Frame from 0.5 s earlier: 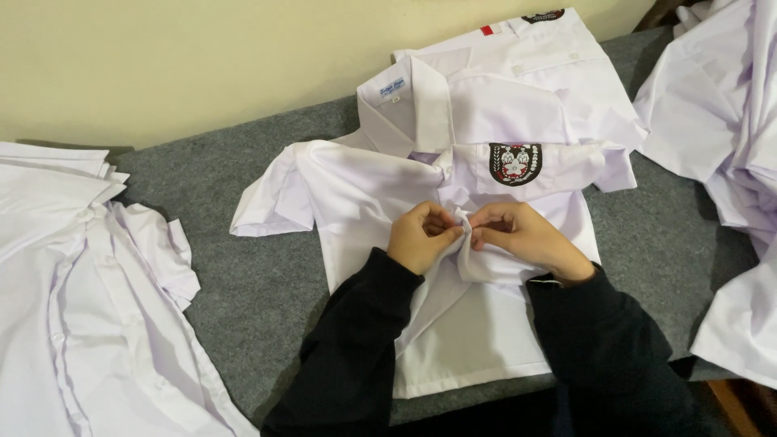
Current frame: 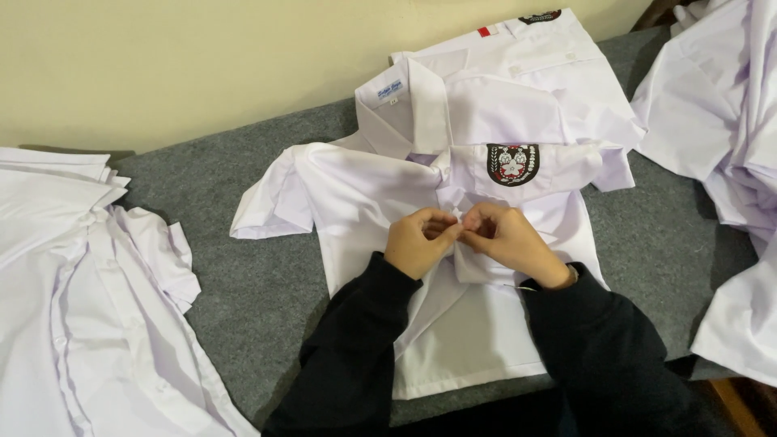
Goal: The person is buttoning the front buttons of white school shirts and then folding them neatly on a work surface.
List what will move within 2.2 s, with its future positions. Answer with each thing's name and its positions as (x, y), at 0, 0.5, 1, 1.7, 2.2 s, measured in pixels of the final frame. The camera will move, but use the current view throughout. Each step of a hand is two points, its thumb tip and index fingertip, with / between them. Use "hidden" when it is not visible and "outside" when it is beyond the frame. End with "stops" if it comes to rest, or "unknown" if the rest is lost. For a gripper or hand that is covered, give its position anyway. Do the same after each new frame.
left hand: (461, 227)/(454, 222) (457, 235)/(447, 232) (453, 237)/(447, 232) (453, 236)/(437, 233) (453, 234)/(432, 233)
right hand: (461, 235)/(465, 230) (457, 248)/(464, 240) (457, 249)/(460, 241) (460, 253)/(469, 238) (461, 245)/(463, 241)

